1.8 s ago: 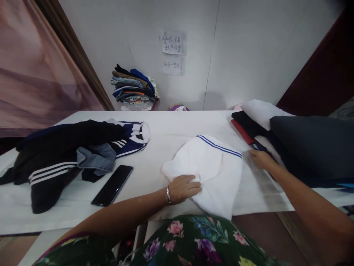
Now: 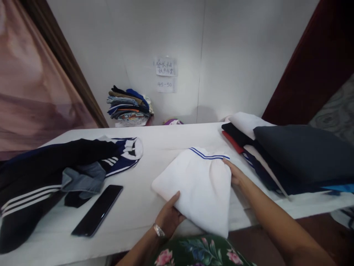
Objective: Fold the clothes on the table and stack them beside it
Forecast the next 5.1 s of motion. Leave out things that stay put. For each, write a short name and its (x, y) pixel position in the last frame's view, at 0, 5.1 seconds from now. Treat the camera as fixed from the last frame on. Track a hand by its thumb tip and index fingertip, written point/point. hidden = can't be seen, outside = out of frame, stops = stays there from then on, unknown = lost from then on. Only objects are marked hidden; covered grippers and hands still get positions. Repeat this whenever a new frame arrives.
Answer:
black polo shirt with white stripes and gray collar: (47, 181) (143, 163)
left hand: (181, 193)/(184, 193) (192, 122)/(194, 121)
right hand: (220, 161)/(217, 164) (200, 191)/(198, 176)

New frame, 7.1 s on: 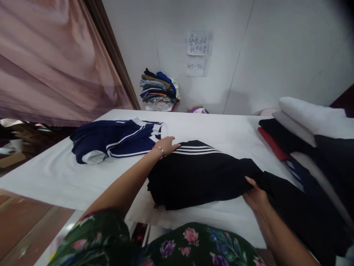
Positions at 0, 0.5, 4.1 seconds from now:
black polo shirt with white stripes and gray collar: (207, 174) (206, 168) (189, 165)
left hand: (180, 146)/(176, 141) (183, 125)/(181, 125) (189, 210)/(193, 196)
right hand: (245, 176)/(243, 171) (245, 177)/(246, 175) (261, 167)/(261, 159)

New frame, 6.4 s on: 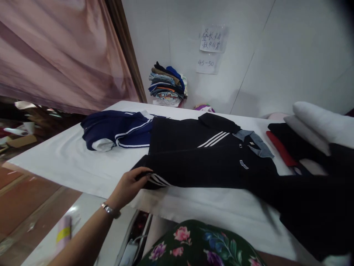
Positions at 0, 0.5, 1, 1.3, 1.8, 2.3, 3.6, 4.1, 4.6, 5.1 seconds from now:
black polo shirt with white stripes and gray collar: (202, 157) (199, 145) (199, 144) (199, 143) (200, 145) (201, 144) (200, 146) (202, 144) (199, 140) (205, 147)
left hand: (149, 177)/(152, 173) (162, 139)/(161, 138) (158, 146)/(152, 142) (155, 149)/(151, 139) (163, 156)/(162, 148) (157, 164)/(168, 159) (243, 148)/(248, 143) (248, 143)/(246, 138) (243, 128)/(242, 127) (203, 75)/(209, 72)

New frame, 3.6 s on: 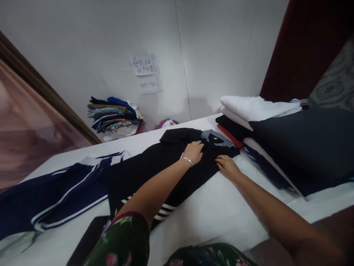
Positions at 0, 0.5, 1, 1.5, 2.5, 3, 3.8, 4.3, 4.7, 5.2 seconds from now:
black polo shirt with white stripes and gray collar: (163, 170) (165, 166) (160, 164) (163, 172) (166, 176) (167, 176) (167, 175) (161, 173) (162, 170) (161, 168)
left hand: (201, 153)/(204, 145) (206, 145)/(203, 141) (196, 133)/(195, 132) (126, 106)/(133, 101) (120, 210)/(118, 205) (118, 214)/(115, 209) (122, 208)/(119, 199) (183, 161)/(181, 159) (179, 161)/(180, 162) (179, 161)/(180, 161)
right hand: (218, 162)/(214, 160) (217, 161)/(213, 159) (217, 161)/(213, 158) (217, 160)/(215, 154) (232, 152)/(231, 157) (233, 153)/(235, 149) (232, 149)/(233, 144) (213, 157)/(210, 154) (211, 160)/(208, 155) (223, 145)/(223, 142)

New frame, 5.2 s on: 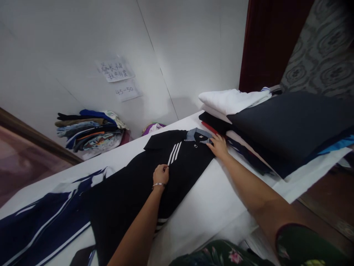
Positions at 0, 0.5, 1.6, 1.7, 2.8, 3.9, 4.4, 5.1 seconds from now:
black polo shirt with white stripes and gray collar: (148, 180) (149, 178) (148, 177) (148, 176) (153, 178) (156, 182) (170, 193) (166, 200)
left hand: (167, 167)/(169, 167) (167, 167)/(168, 167) (167, 165)/(168, 166) (172, 162)/(171, 163) (188, 162)/(188, 162) (153, 228)/(164, 209) (158, 257)/(169, 235) (125, 253)/(128, 234)
right hand: (208, 143)/(208, 140) (206, 150)/(203, 151) (217, 145)/(213, 141) (216, 145)/(213, 141) (216, 145)/(214, 144) (216, 146)/(217, 144) unknown

